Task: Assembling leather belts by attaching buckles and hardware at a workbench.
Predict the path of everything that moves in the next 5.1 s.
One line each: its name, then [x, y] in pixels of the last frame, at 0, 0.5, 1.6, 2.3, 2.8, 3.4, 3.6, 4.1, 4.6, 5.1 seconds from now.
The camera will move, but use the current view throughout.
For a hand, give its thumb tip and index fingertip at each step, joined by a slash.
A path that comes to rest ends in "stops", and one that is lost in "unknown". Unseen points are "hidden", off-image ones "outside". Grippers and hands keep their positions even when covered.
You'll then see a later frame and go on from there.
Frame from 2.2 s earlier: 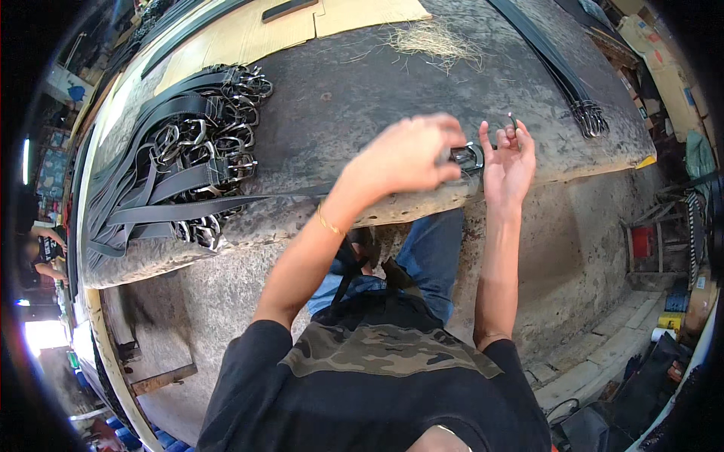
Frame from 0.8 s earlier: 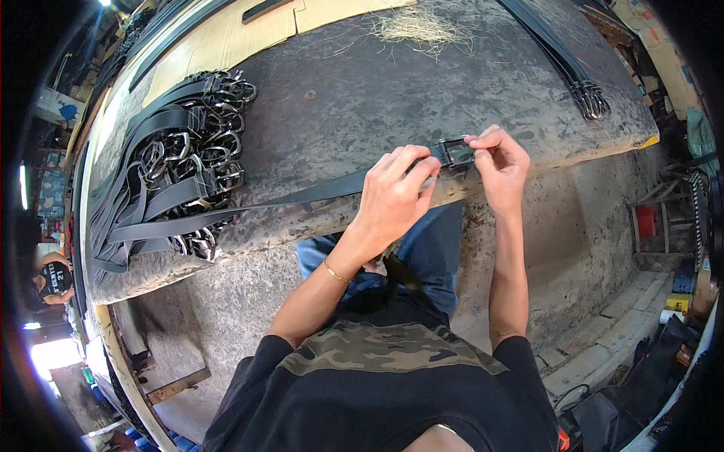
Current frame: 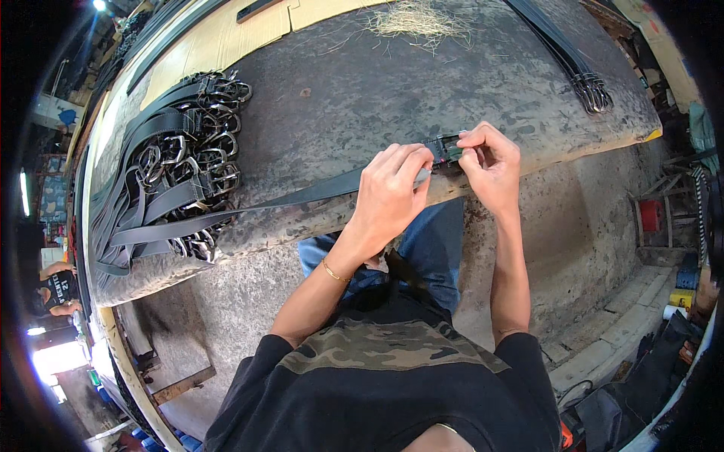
black leather belt with metal buckle: [303, 195] [338, 181] [302, 194] [308, 195] [311, 193] [314, 192] [314, 191] [313, 192] [314, 191] [317, 187]
small green smoldering incense stick: [455, 151] [479, 110] hidden [606, 160] [563, 149] [597, 142] [596, 135] [566, 140] stops
small grey cloth: [422, 175] hidden [411, 138] [413, 139] [414, 138] [416, 137] [416, 138] [416, 137] [415, 137] [378, 270]
left hand: [422, 169]/[428, 158] [404, 17]/[379, 11] [438, 192]/[447, 163] [440, 194]/[448, 165] [442, 195]/[449, 166] [444, 195]/[450, 166] [443, 195]/[450, 166] [443, 195]/[450, 166] [439, 193]/[448, 167] [398, 268]/[400, 264]
right hand: [464, 150]/[465, 146] [492, 112]/[488, 101] [568, 152]/[572, 155] [590, 161]/[593, 158] [573, 158]/[578, 160] [602, 154]/[602, 144] [602, 140]/[602, 132] [568, 128]/[565, 123] [568, 131]/[564, 122] [471, 172]/[461, 142]

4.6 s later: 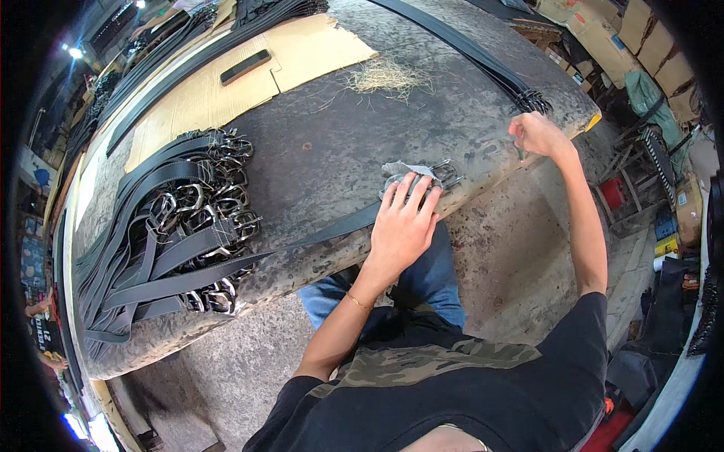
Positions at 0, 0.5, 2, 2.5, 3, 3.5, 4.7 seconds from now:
black leather belt with metal buckle: [322, 235] [323, 232] [512, 40] [471, 41] [463, 38] [471, 47] [474, 46]
small grey cloth: [406, 173] [396, 292] outside [456, 78] [441, 66] hidden hidden
left hand: [433, 215]/[437, 191] [413, 285]/[414, 282] outside [476, 62]/[466, 51] [458, 53]/[455, 35] [465, 57]/[463, 47] [457, 48]/[446, 42]
right hand: [521, 142]/[516, 136] [454, 193]/[442, 170] [594, 158]/[584, 161] [569, 118]/[561, 124] [542, 88]/[538, 90] [541, 98]/[541, 97] [536, 105]/[542, 103]

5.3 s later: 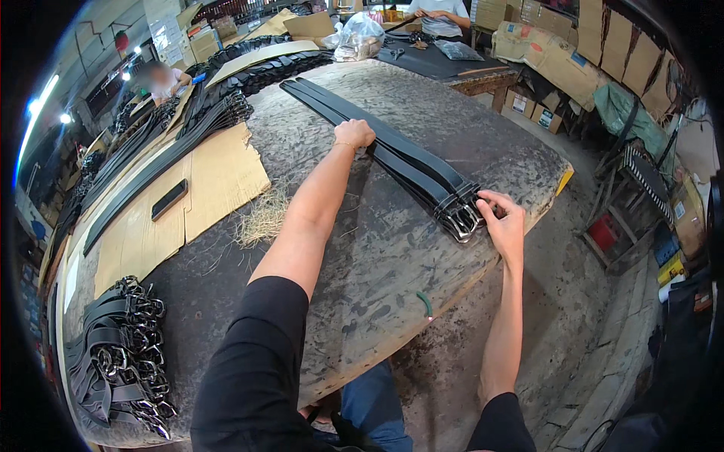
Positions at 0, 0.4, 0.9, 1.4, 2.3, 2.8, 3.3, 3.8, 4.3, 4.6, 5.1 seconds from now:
black leather belt with metal buckle: [385, 132] [378, 128] [398, 141] [408, 144] [400, 139] [362, 124] stops
small green smoldering incense stick: [427, 303] [427, 303] [427, 303] [427, 303] [427, 303] [427, 303] [425, 303] [434, 258] [439, 268] [429, 303] [434, 303]
small grey cloth: hidden hidden hidden [373, 167] [303, 223] [224, 294] [243, 377] [240, 377] [240, 379] [245, 378] [229, 439]
left hand: [368, 134]/[363, 132] [361, 131]/[356, 122] [384, 171]/[394, 149] [411, 174]/[420, 142] [385, 182]/[396, 148] [244, 307]/[222, 285] [263, 388]/[250, 370] [271, 391]/[257, 372] [269, 391]/[256, 374] [273, 389]/[257, 370] [228, 429]/[223, 426]
right hand: [480, 203]/[482, 192] [482, 203]/[482, 192] [480, 201]/[484, 188] [477, 208]/[479, 190] [486, 186]/[488, 183] [507, 170]/[505, 167] [432, 269]/[439, 256] [458, 231]/[455, 222] [461, 246]/[462, 231] [459, 284]/[460, 272] [457, 282]/[461, 272]

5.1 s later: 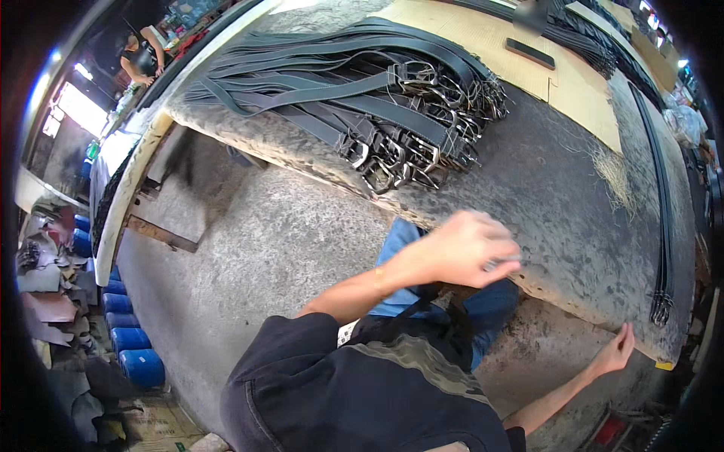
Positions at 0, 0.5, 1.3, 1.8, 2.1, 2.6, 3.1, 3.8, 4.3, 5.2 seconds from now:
black leather belt with metal buckle: [317, 95] [291, 93] [288, 110] [292, 104] [294, 112] [292, 114] [298, 115] [303, 102] [448, 166] [438, 183]
small green smoldering incense stick: [625, 325] [623, 328] [640, 328] [610, 170] [513, 66] [418, 43] [404, 74] [507, 43] [662, 261] [612, 224]
small grey cloth: [493, 264] [385, 76] [377, 94] [386, 110] [388, 117] [387, 111] [382, 111] [387, 115] [532, 209] [561, 212]
left hand: [513, 260]/[508, 253] [391, 84]/[395, 57] [385, 108]/[392, 78] [386, 109]/[401, 81] [389, 114]/[398, 84] [390, 114]/[398, 95] [391, 123]/[398, 97] [400, 121]/[413, 93] [551, 251]/[573, 231] [567, 218]/[565, 212]
right hand: [628, 329]/[632, 327] [621, 330]/[624, 327] [633, 338]/[636, 332] [616, 189]/[616, 176] [531, 81]/[524, 73] [439, 51]/[433, 49] [422, 82]/[424, 78] [531, 60]/[528, 55] [659, 263]/[660, 253] [603, 228]/[604, 224]

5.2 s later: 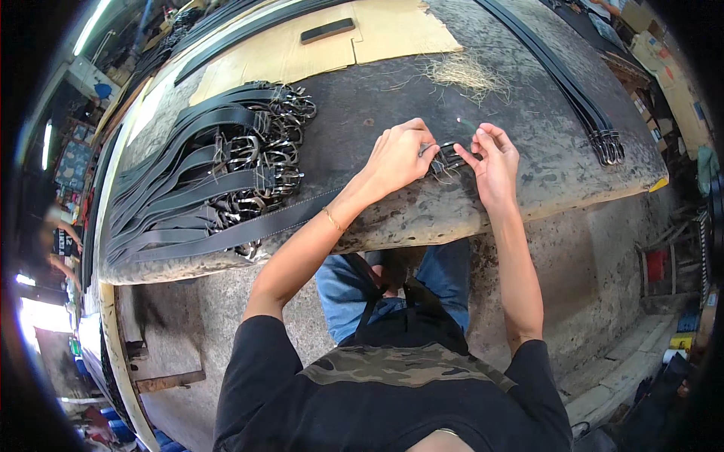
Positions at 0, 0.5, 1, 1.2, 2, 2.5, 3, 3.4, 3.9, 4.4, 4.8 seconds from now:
black leather belt with metal buckle: [288, 217] [299, 217] [301, 217] [301, 217] [301, 216] [298, 217] [299, 217] [296, 217] [294, 215] [302, 213] [303, 213]
small green smoldering incense stick: [468, 125] [465, 135] [453, 149] [449, 148] [453, 149] [446, 149] [446, 149] [454, 149] [476, 137] [466, 154] [455, 164]
small grey cloth: [424, 150] [421, 156] [424, 160] [425, 160] [423, 158] [426, 159] [428, 158] [413, 141] [425, 171] stops
left hand: [434, 151]/[430, 146] [429, 155]/[429, 149] [431, 157]/[429, 152] [430, 159]/[429, 152] [427, 157]/[430, 149] [429, 161]/[430, 153] [430, 161]/[429, 152] [417, 143]/[416, 129] [442, 171]/[445, 160] [428, 167]/[430, 162] [428, 169]/[430, 163]
right hand: [479, 131]/[478, 127] [476, 139]/[475, 134] [461, 153]/[465, 148] [458, 157]/[460, 151] [460, 157]/[463, 151] [456, 158]/[458, 151] [453, 159]/[456, 151] [462, 152]/[465, 147] [490, 144]/[489, 141] [481, 157]/[482, 153] [463, 167]/[466, 162]

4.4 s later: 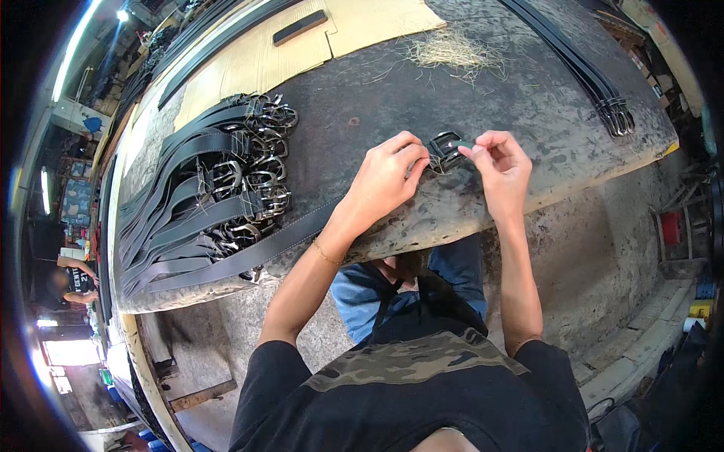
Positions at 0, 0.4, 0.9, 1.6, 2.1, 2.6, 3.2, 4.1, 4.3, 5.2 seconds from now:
black leather belt with metal buckle: [296, 232] [298, 232] [300, 231] [298, 231] [292, 237] [294, 236] [293, 237] [282, 241] [282, 239] [291, 237]
small green smoldering incense stick: [462, 144] [451, 156] [458, 150] [449, 158] [453, 141] [420, 150] [415, 153] [468, 118] [474, 112] [436, 163]
small grey cloth: [411, 168] [415, 170] [369, 160] [370, 159] [396, 161] [398, 160] [397, 161] [376, 155] [372, 154] [406, 173]
left hand: [422, 163]/[424, 158] [423, 166]/[423, 159] [418, 169]/[428, 159] [420, 167]/[426, 158] [401, 159]/[401, 152] [401, 159]/[400, 153] [401, 158]/[399, 151] [414, 118]/[422, 93] [424, 177]/[442, 163] [407, 171]/[408, 162]
right hand: [479, 144]/[480, 141] [461, 158]/[463, 153] [466, 152]/[469, 146] [460, 159]/[461, 153] [462, 144]/[465, 138] [432, 155]/[433, 146] [429, 157]/[430, 148] [478, 123]/[480, 118] [487, 119]/[488, 114] [446, 167]/[448, 163]

